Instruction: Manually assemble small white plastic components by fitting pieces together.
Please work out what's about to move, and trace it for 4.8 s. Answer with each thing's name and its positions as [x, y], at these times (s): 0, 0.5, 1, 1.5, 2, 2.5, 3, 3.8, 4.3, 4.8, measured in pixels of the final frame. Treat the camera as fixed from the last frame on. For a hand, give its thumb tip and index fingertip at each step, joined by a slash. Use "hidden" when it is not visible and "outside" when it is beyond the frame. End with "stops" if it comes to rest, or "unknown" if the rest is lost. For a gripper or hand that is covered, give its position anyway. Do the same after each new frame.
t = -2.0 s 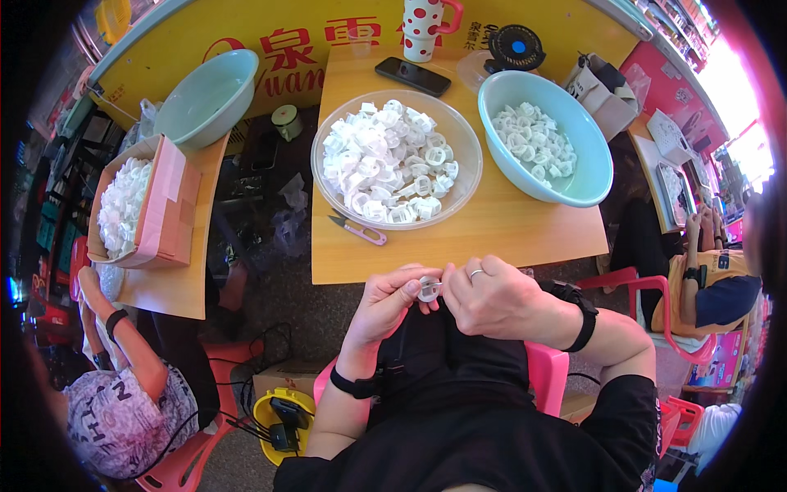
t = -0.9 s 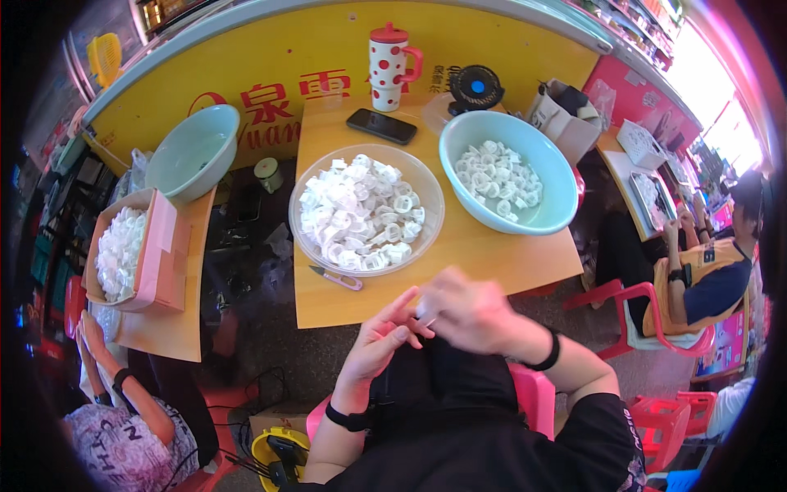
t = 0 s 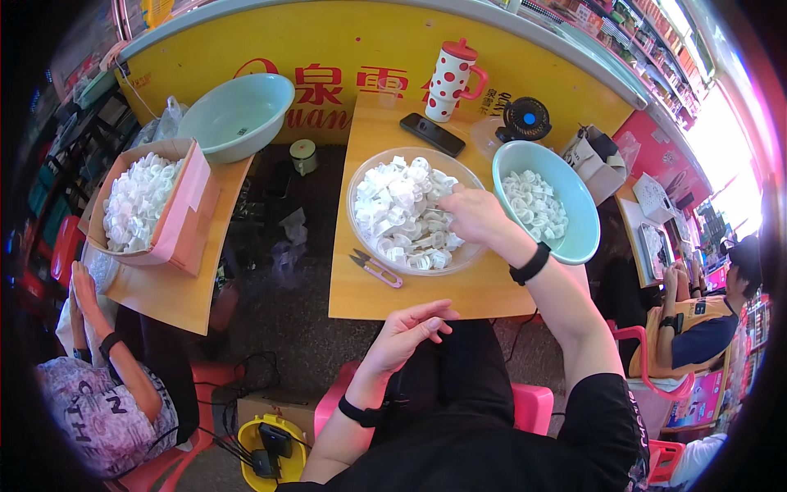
left hand: [437, 322]/[450, 303] [438, 316]/[445, 290] [425, 308]/[440, 297] stops
right hand: [459, 222]/[453, 215] [444, 331]/[450, 313] [459, 325]/[465, 324] [466, 326]/[465, 322] [466, 328]/[463, 321] [465, 330]/[458, 313] [463, 327]/[459, 321] [457, 320]/[455, 327] [464, 328]/[461, 321] [462, 329]/[460, 311]

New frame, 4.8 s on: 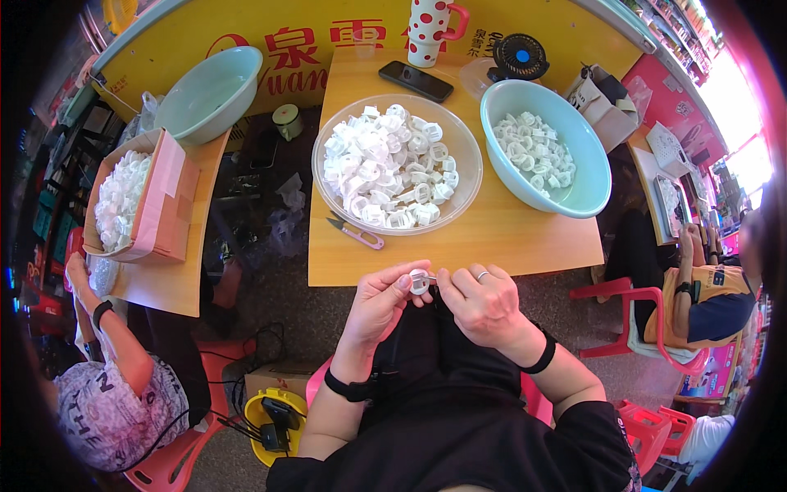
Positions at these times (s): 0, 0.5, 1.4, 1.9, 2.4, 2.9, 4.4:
right hand: [453, 296]/[449, 275] [454, 297]/[447, 279] [457, 303]/[454, 286] [465, 293]/[464, 289] [447, 305]/[445, 295] [439, 308]/[445, 294] [464, 303]/[461, 302]

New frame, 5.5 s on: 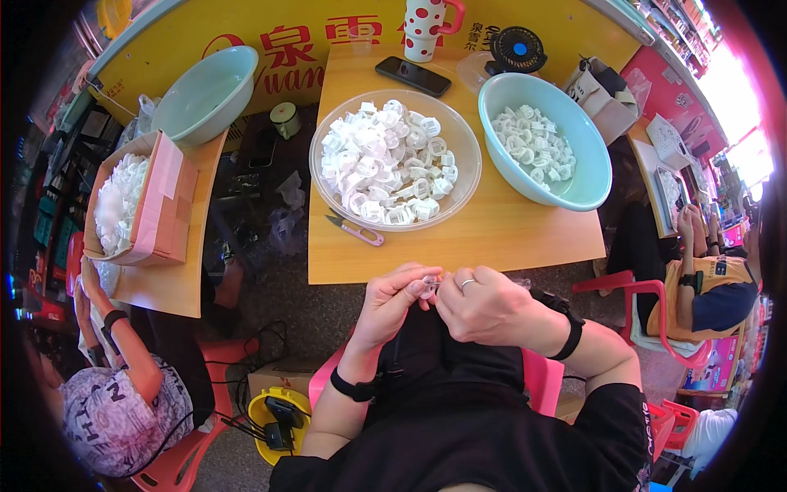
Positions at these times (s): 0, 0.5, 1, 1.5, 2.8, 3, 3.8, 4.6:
left hand: [423, 282]/[440, 270] [417, 281]/[433, 264] [416, 278]/[429, 259] [418, 282]/[429, 265] [413, 284]/[424, 266] [414, 285]/[427, 269] [415, 284]/[432, 276] [413, 285]/[431, 275]

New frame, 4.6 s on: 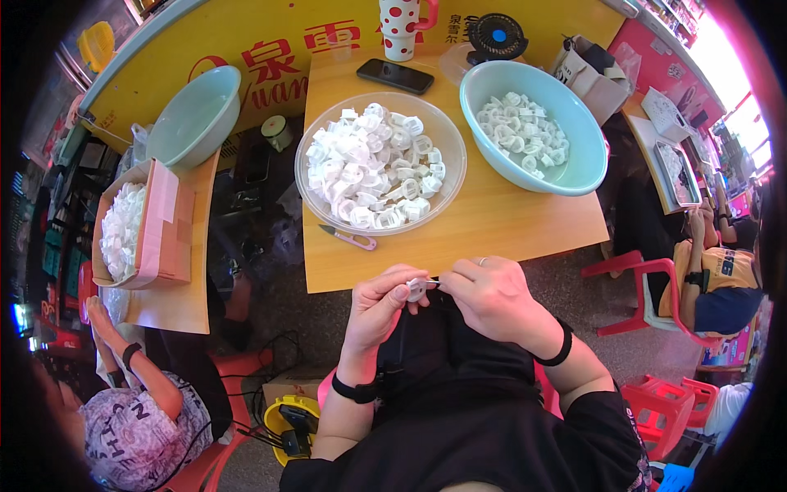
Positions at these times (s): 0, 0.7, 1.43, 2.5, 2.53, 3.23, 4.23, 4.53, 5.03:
small white plastic component: [416, 289] [416, 283] [514, 141] hidden hidden hidden hidden hidden hidden
thin metal pick tool: [433, 282] hidden hidden [433, 311] [438, 299] [425, 273] [421, 277] stops
left hand: [407, 287]/[425, 275] [408, 283]/[421, 262] [410, 275]/[423, 247] [410, 278]/[422, 253] [411, 278]/[422, 253] [402, 277]/[409, 251] stops
right hand: [456, 293]/[453, 289] [443, 307]/[445, 292] [500, 151]/[495, 126] [444, 288]/[439, 275] [448, 289]/[443, 277] [441, 286]/[442, 283] [442, 296]/[440, 281] stops

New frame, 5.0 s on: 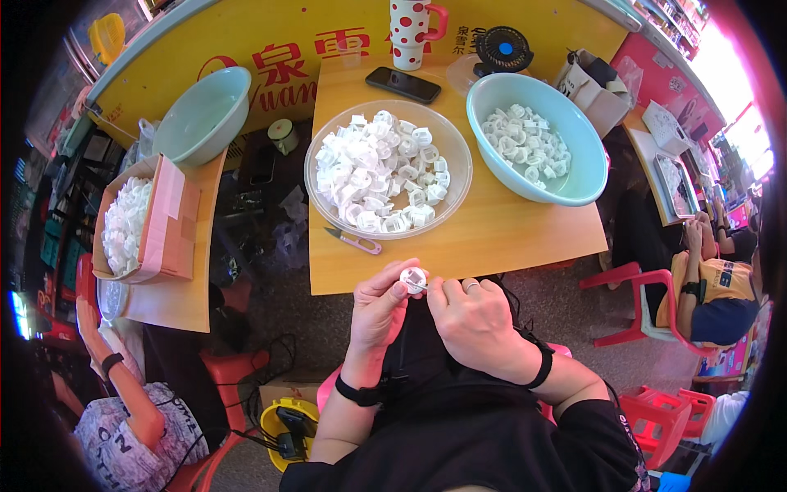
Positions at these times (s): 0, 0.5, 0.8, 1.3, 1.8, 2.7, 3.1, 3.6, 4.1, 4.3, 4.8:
left hand: [405, 286]/[414, 261] [404, 288]/[413, 263] [407, 284]/[415, 263] [396, 277]/[422, 266] [397, 278]/[425, 272] [399, 278]/[423, 273] [400, 279]/[424, 273] [401, 277]/[424, 272] [402, 279]/[424, 272] [406, 280]/[428, 270] [403, 284]/[417, 264]
right hand: [446, 304]/[447, 291] [445, 307]/[445, 281] [449, 307]/[448, 280] [453, 297]/[453, 285] [450, 298]/[449, 283] [455, 301]/[457, 298] [455, 302]/[458, 293] [455, 299]/[462, 292] [472, 304]/[475, 295] [470, 307]/[470, 300] [453, 311]/[452, 287]

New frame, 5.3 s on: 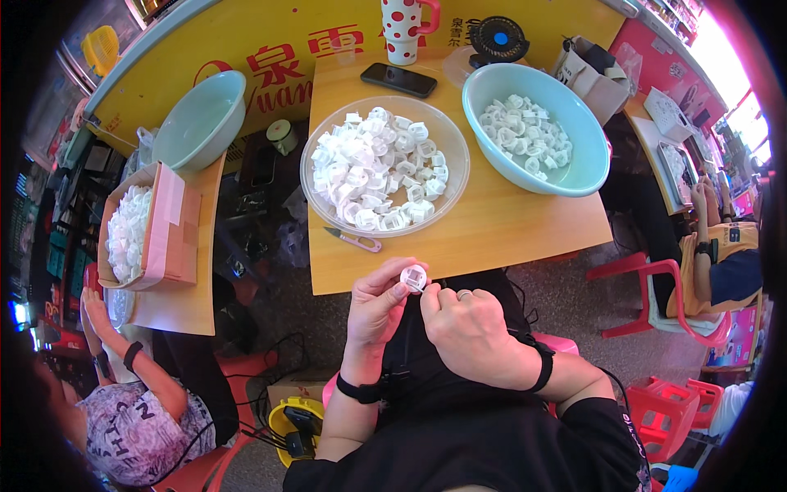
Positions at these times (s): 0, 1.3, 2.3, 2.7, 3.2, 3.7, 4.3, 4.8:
thin metal pick tool: [422, 289] [420, 290] [420, 288] [423, 288] [426, 283] [425, 284] [424, 286] [439, 278]
right hand: [444, 318]/[441, 290] [441, 318]/[442, 299] [442, 316]/[442, 300] [446, 313]/[444, 295] [446, 304]/[445, 295] [445, 305]/[445, 299] [440, 301]/[441, 298] [450, 295]/[449, 288]

